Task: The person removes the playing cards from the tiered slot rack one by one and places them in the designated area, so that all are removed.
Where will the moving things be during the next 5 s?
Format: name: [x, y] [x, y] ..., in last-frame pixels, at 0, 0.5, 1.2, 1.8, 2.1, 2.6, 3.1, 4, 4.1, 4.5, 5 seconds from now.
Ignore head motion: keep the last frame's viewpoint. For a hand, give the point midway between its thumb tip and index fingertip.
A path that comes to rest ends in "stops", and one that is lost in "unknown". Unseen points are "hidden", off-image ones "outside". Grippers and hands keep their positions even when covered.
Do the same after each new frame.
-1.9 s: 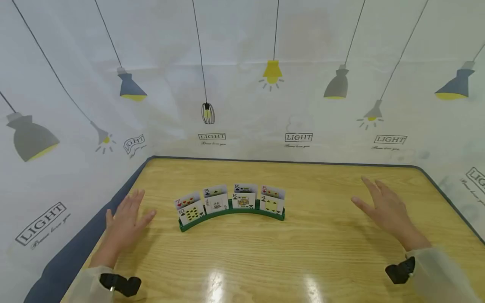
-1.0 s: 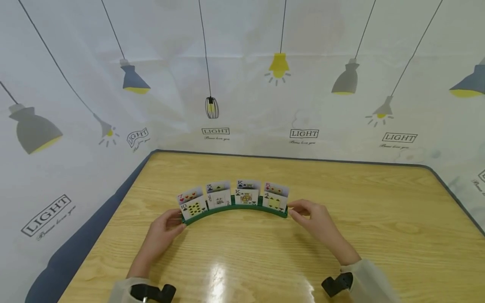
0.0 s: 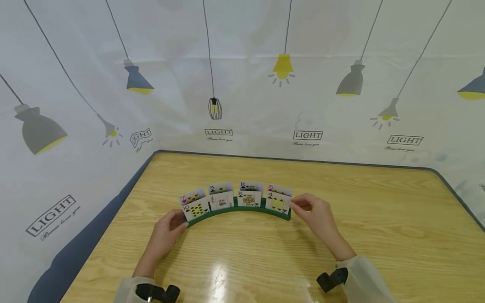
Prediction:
four of clubs playing card: [277, 204] [277, 205] [286, 203] [317, 200] [326, 197] [330, 186] [329, 188] [328, 198] stops
right hand: [289, 201] [286, 202] [297, 198] [326, 195] [335, 190] [337, 179] [335, 176] [332, 187] stops

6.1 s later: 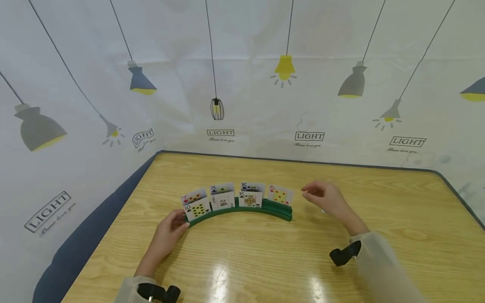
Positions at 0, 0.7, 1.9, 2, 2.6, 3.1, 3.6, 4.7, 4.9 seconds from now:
five of diamonds playing card: [280, 196] [280, 196] [279, 192] [279, 191] [292, 185] [324, 179] [354, 182] [357, 200] [356, 199]
right hand: [300, 190] [288, 202] [287, 199] [287, 198] [300, 191] [331, 186] [360, 190] [363, 204] [363, 205]

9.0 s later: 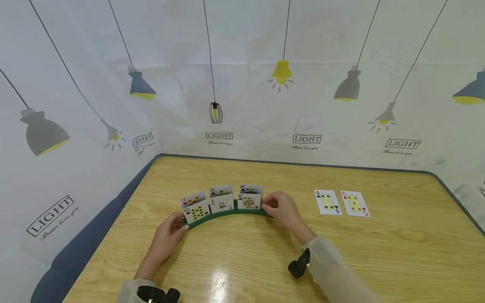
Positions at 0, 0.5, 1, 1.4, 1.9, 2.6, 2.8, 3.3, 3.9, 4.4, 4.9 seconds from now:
king of clubs playing card: [249, 202] [249, 202] [249, 202] [249, 202] [252, 201] [264, 199] [272, 198] [306, 189] [358, 185] [385, 191] [390, 199]
right hand: [261, 202] [260, 203] [260, 203] [260, 203] [262, 202] [274, 199] [282, 198] [313, 192] [361, 192] [387, 198] [393, 202]

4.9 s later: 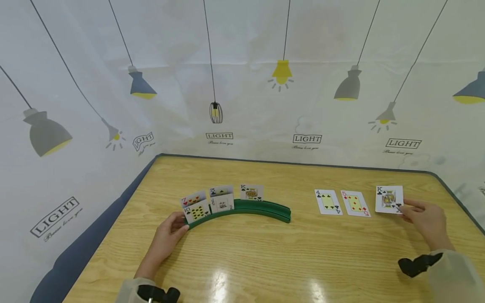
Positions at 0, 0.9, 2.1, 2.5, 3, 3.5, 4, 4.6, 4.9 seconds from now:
right hand: [393, 201] [390, 207] [387, 209] [389, 203] [361, 187] [323, 182] [285, 192] [263, 199] [261, 201]

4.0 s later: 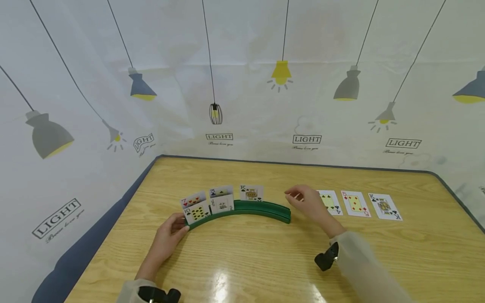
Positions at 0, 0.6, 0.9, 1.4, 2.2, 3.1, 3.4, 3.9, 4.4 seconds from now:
king of spades playing card: [251, 194] [251, 194] [251, 194] [253, 193] [253, 185] [274, 177] [283, 176] [312, 175] [344, 176]
right hand: [285, 192] [263, 199] [261, 201] [259, 200] [262, 194] [281, 186] [290, 185] [317, 182] [352, 181]

